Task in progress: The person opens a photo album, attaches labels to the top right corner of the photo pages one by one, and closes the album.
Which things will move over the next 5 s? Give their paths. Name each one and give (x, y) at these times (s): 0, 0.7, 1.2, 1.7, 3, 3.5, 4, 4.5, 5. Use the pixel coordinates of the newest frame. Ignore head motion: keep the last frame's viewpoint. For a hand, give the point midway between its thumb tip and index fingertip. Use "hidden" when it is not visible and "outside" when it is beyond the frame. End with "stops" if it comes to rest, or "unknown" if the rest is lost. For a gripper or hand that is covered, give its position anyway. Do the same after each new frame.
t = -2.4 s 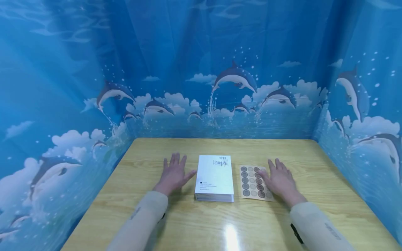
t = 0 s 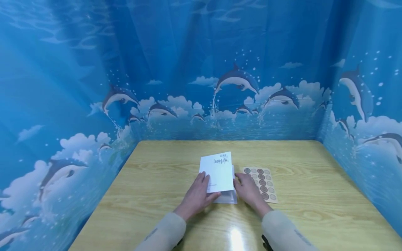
white photo album: (217, 178) (216, 181) (214, 181) (207, 181) (204, 181) stops
left hand: (213, 184) (208, 182) (198, 176) (174, 174) (162, 189) (160, 192) (161, 196) (175, 187) (201, 181)
right hand: (234, 176) (229, 182) stops

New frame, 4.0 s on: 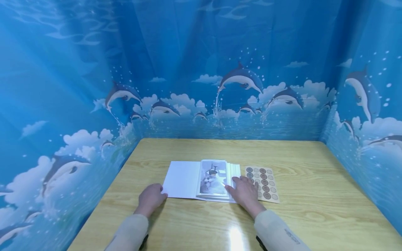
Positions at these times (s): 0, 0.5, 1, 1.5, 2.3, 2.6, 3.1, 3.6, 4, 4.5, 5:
sheet of round stickers: (261, 184) (261, 184) (261, 184) (261, 184) (261, 184) (261, 184) (261, 183) (260, 183) (260, 178) (257, 174) (255, 172)
round brown sticker: hidden hidden hidden hidden (252, 193) (252, 193) (252, 193) (252, 193) (252, 186) (250, 180) (249, 176)
left hand: (162, 194) (177, 185) (203, 180) unknown
right hand: (229, 182) (230, 182) (230, 182) (240, 177) (258, 179) (262, 183) (262, 190) (261, 190) (260, 187) (258, 184) (256, 180)

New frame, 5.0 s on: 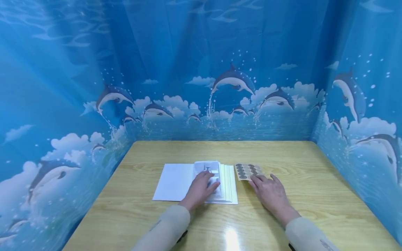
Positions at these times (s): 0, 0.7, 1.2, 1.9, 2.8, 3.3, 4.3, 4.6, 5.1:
sheet of round stickers: (249, 172) (245, 171) (242, 167) (243, 166) (236, 168) (238, 167) (246, 176) (249, 179) (249, 180)
round brown sticker: (242, 177) (240, 175) (240, 175) (241, 174) (239, 174) (239, 174) (251, 171) stops
left hand: (216, 179) (235, 176) (238, 176) (238, 177) (239, 178) (238, 178) (238, 184) (242, 189) (238, 187)
right hand: (250, 181) (247, 179) (245, 181) (239, 177) (238, 177) (240, 178) (251, 172) stops

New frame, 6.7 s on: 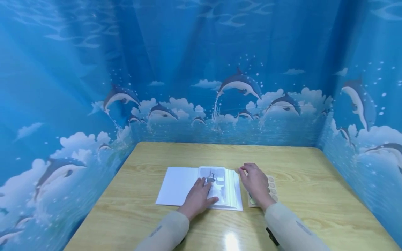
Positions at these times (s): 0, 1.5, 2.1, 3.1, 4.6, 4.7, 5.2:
round brown sticker: (237, 170) (219, 170) stops
right hand: (239, 169) (219, 173) stops

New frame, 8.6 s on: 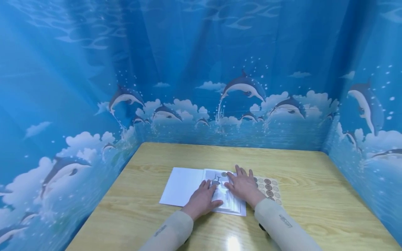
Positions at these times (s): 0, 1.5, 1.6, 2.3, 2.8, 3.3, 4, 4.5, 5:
round brown sticker: (224, 174) (224, 174) (224, 174) (221, 172) (219, 170) (215, 166) hidden hidden hidden
left hand: (219, 194) (220, 197) (219, 198) (218, 196) (218, 194) (214, 190) (203, 183) (188, 181) (177, 184)

